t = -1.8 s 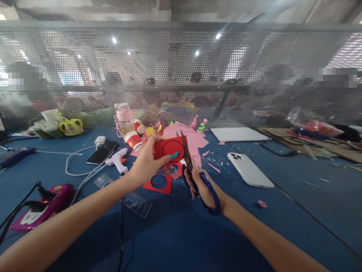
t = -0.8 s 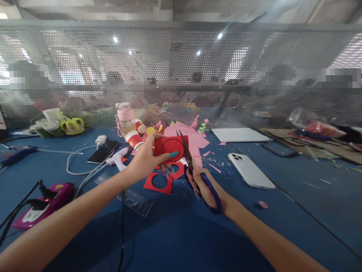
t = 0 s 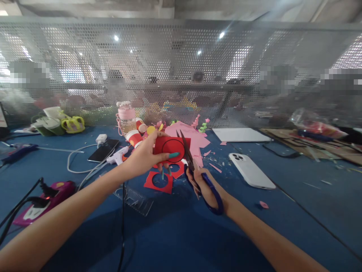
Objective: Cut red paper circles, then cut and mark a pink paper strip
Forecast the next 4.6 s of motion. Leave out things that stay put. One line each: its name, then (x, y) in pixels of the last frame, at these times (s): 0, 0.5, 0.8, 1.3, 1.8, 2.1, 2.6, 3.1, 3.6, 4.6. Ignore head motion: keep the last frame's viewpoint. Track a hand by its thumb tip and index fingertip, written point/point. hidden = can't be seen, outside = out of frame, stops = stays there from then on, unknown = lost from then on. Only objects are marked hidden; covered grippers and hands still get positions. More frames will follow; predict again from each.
left hand: (174, 155)/(168, 138) (174, 155)/(167, 138) (172, 155)/(166, 139) (172, 156)/(168, 143) (171, 158)/(168, 143) (173, 158)/(169, 143) (174, 158)/(169, 143) (170, 152)/(162, 138) (173, 151)/(169, 147) (175, 152)/(168, 152)
right hand: (192, 168)/(190, 181) (191, 168)/(190, 181) (190, 168)/(190, 182) (193, 169)/(187, 186) (192, 169)/(187, 185) (191, 169)/(189, 183) (192, 169)/(191, 183) (191, 168)/(190, 180) (193, 168)/(188, 181) (193, 168)/(182, 176)

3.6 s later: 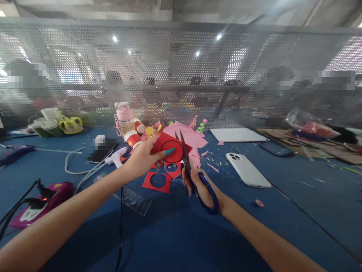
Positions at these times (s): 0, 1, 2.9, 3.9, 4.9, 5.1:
red paper with drawn circle: (172, 150) (172, 152) (165, 146) (170, 148) stops
left hand: (170, 151)/(167, 147) (173, 153)/(165, 152) (164, 141)/(157, 139) (174, 153)/(164, 139) stops
right hand: (190, 168)/(185, 180) (190, 167)/(179, 176) (185, 170)/(190, 183) (191, 167)/(187, 183) (189, 168)/(186, 181) (191, 168)/(189, 183)

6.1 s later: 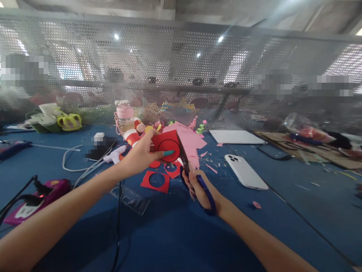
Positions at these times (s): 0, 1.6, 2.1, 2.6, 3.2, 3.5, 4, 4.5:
left hand: (170, 153)/(163, 135) (165, 144)/(158, 131) (172, 153)/(166, 135) (175, 158)/(168, 140) (176, 158)/(168, 142) (174, 157)/(168, 140) stops
right hand: (188, 169)/(184, 181) (186, 168)/(191, 184) (190, 168)/(185, 186) (191, 168)/(185, 186) (190, 168)/(185, 184) (191, 169)/(185, 184) (189, 168)/(187, 184) (188, 168)/(184, 181)

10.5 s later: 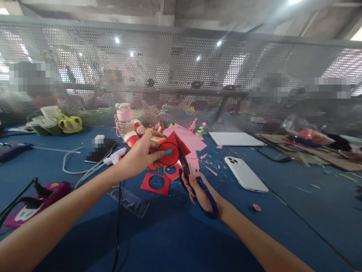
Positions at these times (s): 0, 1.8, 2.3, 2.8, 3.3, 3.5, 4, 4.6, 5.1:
left hand: (168, 152)/(162, 139) (165, 145)/(154, 137) (169, 148)/(160, 140) (168, 149)/(161, 142) (168, 150)/(161, 143) (168, 151)/(161, 143) stops

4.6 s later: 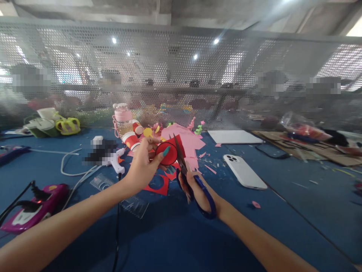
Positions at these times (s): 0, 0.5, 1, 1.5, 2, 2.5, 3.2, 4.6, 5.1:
blue-handled scissors: (187, 175) (188, 175) (187, 175) (188, 173) (188, 173) (186, 173) (176, 176) stops
red paper with drawn circle: (168, 153) (168, 153) (162, 146) (166, 153) (165, 153) (161, 149) (150, 161) (152, 166) (153, 166)
left hand: (166, 152)/(159, 145) (168, 152)/(159, 145) (161, 144)/(156, 137) (168, 151)/(157, 137) (166, 151)/(157, 137) (161, 143)/(154, 139) (153, 162)/(148, 155) (154, 168)/(145, 164) (154, 168)/(144, 165)
right hand: (186, 169)/(185, 188) (187, 170)/(188, 188) (186, 170)/(186, 190) (187, 170)/(187, 188) (185, 170)/(188, 185) (182, 166)/(189, 185) (166, 160)/(178, 186) (170, 167)/(177, 187) (170, 169)/(176, 188)

